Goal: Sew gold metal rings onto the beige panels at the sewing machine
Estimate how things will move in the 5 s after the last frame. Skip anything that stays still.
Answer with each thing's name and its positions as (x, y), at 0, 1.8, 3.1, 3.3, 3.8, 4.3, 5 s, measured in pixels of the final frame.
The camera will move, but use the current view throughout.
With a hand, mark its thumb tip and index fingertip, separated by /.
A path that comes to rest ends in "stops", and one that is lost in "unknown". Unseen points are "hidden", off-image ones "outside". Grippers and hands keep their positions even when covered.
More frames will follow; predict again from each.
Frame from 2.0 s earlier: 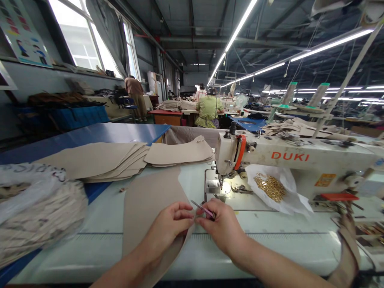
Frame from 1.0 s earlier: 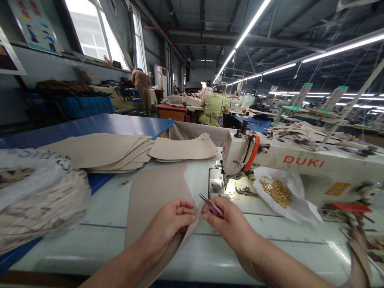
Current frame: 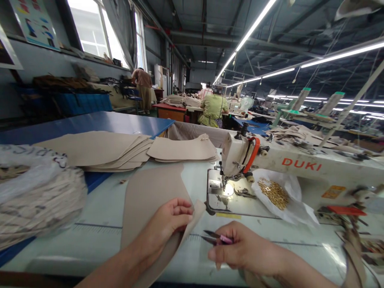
beige fabric panel: (151, 206) (183, 223) (161, 227) (162, 227) (167, 197) stops
gold ring with beige tab: (122, 182) (122, 182) hidden hidden (206, 195) (207, 199) (211, 197)
left hand: (194, 220)/(191, 208) (202, 270)/(210, 258) (122, 180)/(130, 184) (135, 178)/(142, 177) (209, 197)/(215, 182) (200, 177)/(203, 177) (217, 193)/(214, 189)

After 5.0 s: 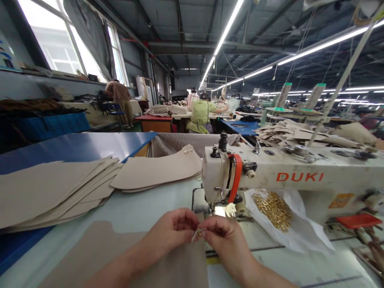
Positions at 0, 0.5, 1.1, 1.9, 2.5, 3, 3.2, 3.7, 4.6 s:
left hand: (200, 237)/(198, 228) (195, 239)/(193, 237) (188, 239)/(192, 242) (191, 238)/(191, 238) (197, 236)/(194, 234) (195, 235)/(194, 233) (195, 235)/(196, 231) (199, 237)/(200, 242) (198, 235)/(196, 237)
right hand: (197, 232)/(198, 233) (198, 237)/(197, 237) (200, 237)/(199, 238) (199, 241)/(200, 242) (199, 237)/(204, 240) (202, 237)/(205, 235) (201, 236)/(203, 239) (201, 239)/(201, 241) (204, 248)/(208, 245)

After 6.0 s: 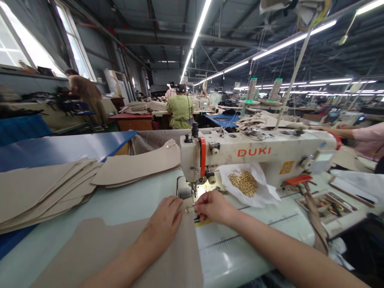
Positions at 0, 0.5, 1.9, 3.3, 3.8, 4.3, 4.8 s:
beige fabric panel: (123, 252) (124, 254) (128, 253) (134, 240) (136, 239) (135, 240) (128, 247)
left hand: (180, 211)/(185, 206) (186, 209)/(190, 213) (188, 207)/(191, 214) (191, 206)/(193, 212) (192, 206)/(193, 212) (192, 205)/(194, 212) (190, 208)/(194, 213)
right hand: (196, 211)/(195, 212) (191, 209)/(192, 209) (201, 212)/(197, 214) (193, 234)/(197, 235) (194, 234)/(198, 235) (194, 233)/(198, 235) (193, 226)/(193, 224)

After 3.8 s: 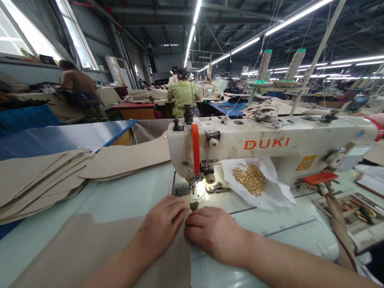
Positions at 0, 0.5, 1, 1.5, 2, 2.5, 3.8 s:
beige fabric panel: (114, 250) (113, 251) (103, 259) (98, 262) (122, 228) (130, 218) (124, 228)
left hand: (186, 208)/(188, 215) (186, 207)/(188, 214) (184, 211)/(189, 216) (181, 214)/(189, 216) (189, 198)/(195, 199) (190, 192)/(195, 192) (186, 201)/(195, 197)
right hand: (188, 241)/(193, 241) (188, 241)/(192, 241) (188, 231)/(188, 228) (187, 230)/(189, 227) (194, 212)/(195, 210) (195, 202)/(194, 202) (194, 214)/(196, 214)

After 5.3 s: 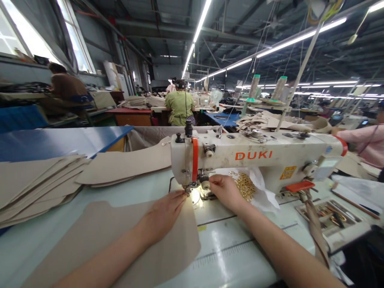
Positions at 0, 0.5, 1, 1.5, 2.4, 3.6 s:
beige fabric panel: (117, 236) (116, 241) (118, 239) (116, 241) (122, 235) outside
left hand: (182, 202)/(189, 197) (182, 202)/(189, 198) (183, 204)/(189, 199) (183, 205)/(190, 201) (184, 202)/(189, 199) (151, 273)/(159, 231)
right hand: (207, 184)/(207, 191) (206, 183)/(212, 189) (206, 182)/(211, 189) (197, 201)/(196, 206) (190, 211)/(188, 213) (181, 232)/(174, 229)

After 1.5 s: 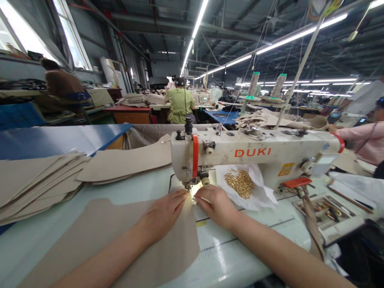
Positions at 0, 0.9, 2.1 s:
beige fabric panel: (119, 236) (124, 230) outside
left hand: (183, 201)/(190, 197) (184, 199)/(189, 195) (153, 265)/(161, 225)
right hand: (197, 197)/(196, 202) (190, 207)/(188, 209) (181, 227)/(175, 224)

